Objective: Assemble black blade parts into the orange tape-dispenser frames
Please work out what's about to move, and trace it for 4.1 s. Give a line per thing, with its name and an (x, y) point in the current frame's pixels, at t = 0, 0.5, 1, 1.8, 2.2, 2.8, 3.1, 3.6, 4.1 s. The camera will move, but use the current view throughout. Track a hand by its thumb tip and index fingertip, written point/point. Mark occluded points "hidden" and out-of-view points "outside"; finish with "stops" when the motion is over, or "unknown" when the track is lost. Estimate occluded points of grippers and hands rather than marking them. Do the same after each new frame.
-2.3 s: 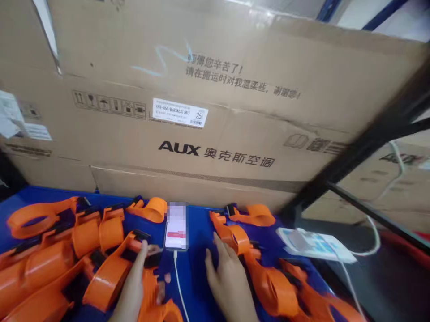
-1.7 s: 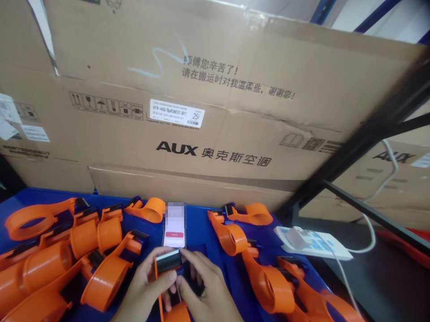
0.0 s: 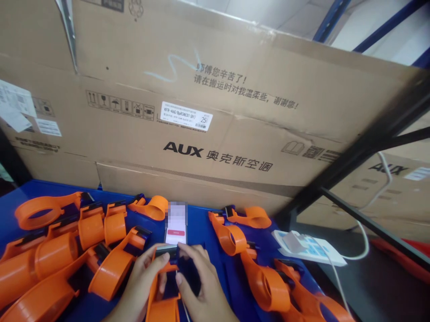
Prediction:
orange tape-dispenser frame: (161, 295) (164, 297) (166, 299) (150, 303) (158, 298) (159, 295) (159, 297) (164, 299) (145, 297)
small blue side cover: (179, 255) (181, 257) (183, 259) (193, 255) (199, 253) (199, 231) stops
black blade holder: (166, 253) (169, 256) (170, 258) (168, 257) (167, 253) (166, 250) (166, 252) (175, 258) (186, 270)
left hand: (170, 250)/(172, 252) (173, 255)/(176, 253) (173, 257)/(176, 255) (170, 253)/(177, 258) (170, 252)/(175, 250) (169, 249)/(175, 247) (170, 250)/(176, 249) (176, 256)/(177, 251) (161, 246)/(170, 251)
right hand: (182, 271)/(180, 246) (183, 272)/(177, 248) (184, 273)/(179, 244) (189, 273)/(180, 246) (205, 252)/(198, 252) (201, 234)/(201, 231) (204, 230)/(204, 224) (183, 262)/(177, 254) (182, 267)/(176, 258)

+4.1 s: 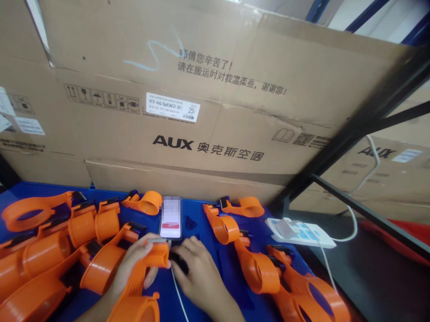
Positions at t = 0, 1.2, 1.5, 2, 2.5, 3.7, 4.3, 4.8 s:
orange tape-dispenser frame: (138, 288) (134, 285) (139, 288) (163, 277) (175, 285) (132, 287) (118, 260) (120, 236)
orange tape-dispenser frame: (107, 263) (107, 263) (107, 263) (107, 263) (107, 263) hidden (104, 228) (142, 263)
silver metal blade: hidden (179, 239) (156, 272) (156, 270) stops
translucent blue guard flap: hidden hidden hidden hidden hidden hidden (121, 209) (161, 236)
small blue side cover: hidden hidden hidden hidden hidden hidden (149, 194) (189, 227)
black blade holder: (137, 227) (137, 227) (137, 227) (137, 227) (137, 227) hidden (141, 187) (182, 215)
left hand: (153, 239)/(163, 243) (144, 235)/(151, 235) (149, 244)/(155, 242) (149, 234)/(150, 224) (149, 241)/(160, 226) unknown
right hand: (175, 258)/(170, 250) (191, 243)/(191, 249) (166, 268)/(164, 274) (187, 279)/(173, 249) outside/(187, 265) (128, 288)/(143, 288) (121, 271)/(132, 262) (171, 228)/(173, 212)

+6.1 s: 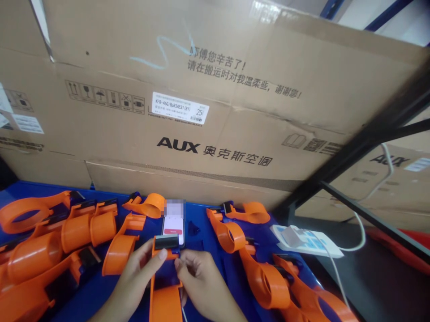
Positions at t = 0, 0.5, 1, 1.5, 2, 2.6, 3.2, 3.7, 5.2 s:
orange tape-dispenser frame: (165, 286) (159, 280) (157, 284) (154, 289) (158, 298) (160, 294) (158, 291) (156, 299) (150, 307)
translucent blue guard flap: (168, 271) (171, 264) (177, 251) (200, 261) (198, 265) (200, 249) stops
small blue side cover: (180, 245) (178, 243) (174, 241) (169, 239) (180, 249) (180, 246) (181, 246) (174, 255) (173, 258)
black blade holder: (167, 241) (166, 240) (161, 238) (156, 236) (167, 246) (167, 243) (168, 244) (162, 252) (161, 250)
right hand: (174, 257)/(183, 277) (175, 257)/(184, 276) (174, 248)/(174, 270) (205, 233)/(203, 224) (201, 240)/(200, 227) (198, 253)/(201, 240) (180, 264)/(179, 233) (174, 270)/(171, 237) (174, 269)/(173, 236)

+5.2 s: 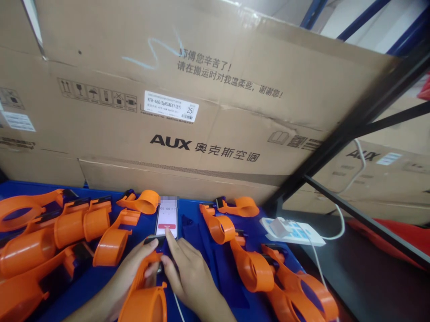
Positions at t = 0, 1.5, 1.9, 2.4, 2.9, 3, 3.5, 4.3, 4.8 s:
orange tape-dispenser frame: (143, 291) (144, 286) (145, 288) (147, 290) (125, 290) (127, 295) (130, 289) (147, 300) (133, 295)
small blue side cover: (165, 247) (177, 249) (180, 249) hidden hidden hidden hidden hidden hidden
black blade holder: (155, 241) (151, 236) (154, 239) (159, 243) (177, 261) (168, 259) (169, 259) hidden hidden
silver metal blade: hidden hidden hidden hidden (135, 229) (138, 234) (138, 231) (166, 247) (189, 237)
left hand: (158, 240)/(150, 267) (155, 236)/(148, 246) (156, 240)/(154, 238) (160, 239)/(157, 242) (134, 228)/(134, 251) (135, 232)/(136, 250) (138, 230)/(137, 250) (164, 243)/(161, 256) (147, 231)/(143, 250)
right hand: (166, 257)/(166, 226) (179, 248)/(173, 248) (182, 247)/(182, 259) (171, 249)/(166, 238) (173, 258)/(172, 257) (165, 262)/(163, 256) (165, 261)/(162, 253) (169, 246)/(169, 251) (191, 239)/(192, 245)

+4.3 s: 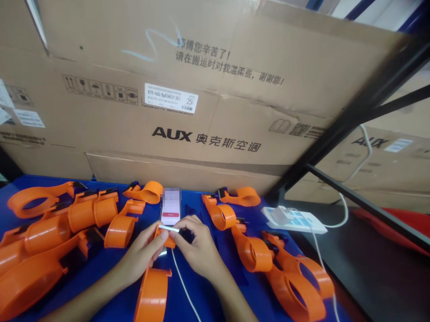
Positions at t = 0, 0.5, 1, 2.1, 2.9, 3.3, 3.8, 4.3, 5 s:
orange tape-dispenser frame: (153, 277) (140, 275) (142, 275) (146, 274) (159, 280) (176, 265) (173, 259) (178, 252) (163, 295)
orange tape-dispenser frame: (146, 192) (146, 192) (146, 192) (146, 192) (146, 192) (146, 192) (150, 192) (148, 185) (146, 203)
silver metal blade: (169, 229) (190, 221) (181, 258) stops
left hand: (167, 229)/(165, 240) (152, 218)/(149, 235) (154, 219)/(151, 233) (156, 220)/(154, 231) (167, 231)/(173, 236) (162, 237)/(174, 226) (145, 195)/(148, 177) (138, 181)/(149, 166) (137, 197)/(153, 183)
right hand: (172, 231)/(172, 235) (193, 225)/(194, 230) (190, 258)/(186, 257) (202, 216)/(202, 211) (172, 235)/(169, 227) (199, 213)/(196, 219) (198, 215)/(197, 219) (198, 212)/(191, 215) (150, 263)/(149, 250)

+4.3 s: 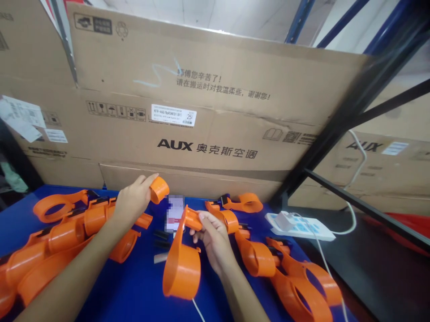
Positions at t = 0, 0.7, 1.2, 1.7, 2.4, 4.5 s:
orange tape-dispenser frame: (183, 258) (169, 301) (188, 261) (165, 228) (146, 201) (146, 201)
orange tape-dispenser frame: (155, 191) (154, 206) (120, 193) (116, 204) (166, 224) hidden
translucent blue guard flap: hidden (167, 207) (148, 197) (147, 216) (180, 216) (198, 232)
left hand: (146, 187)/(156, 173) (145, 201)/(159, 188) (123, 189)/(104, 173) (113, 189)/(104, 187) (155, 220)/(162, 220) unknown
right hand: (200, 213)/(194, 217) (157, 261)/(156, 250) (187, 258)/(186, 235) (153, 195)/(152, 188) (179, 201)/(173, 199) (206, 223)/(202, 207)

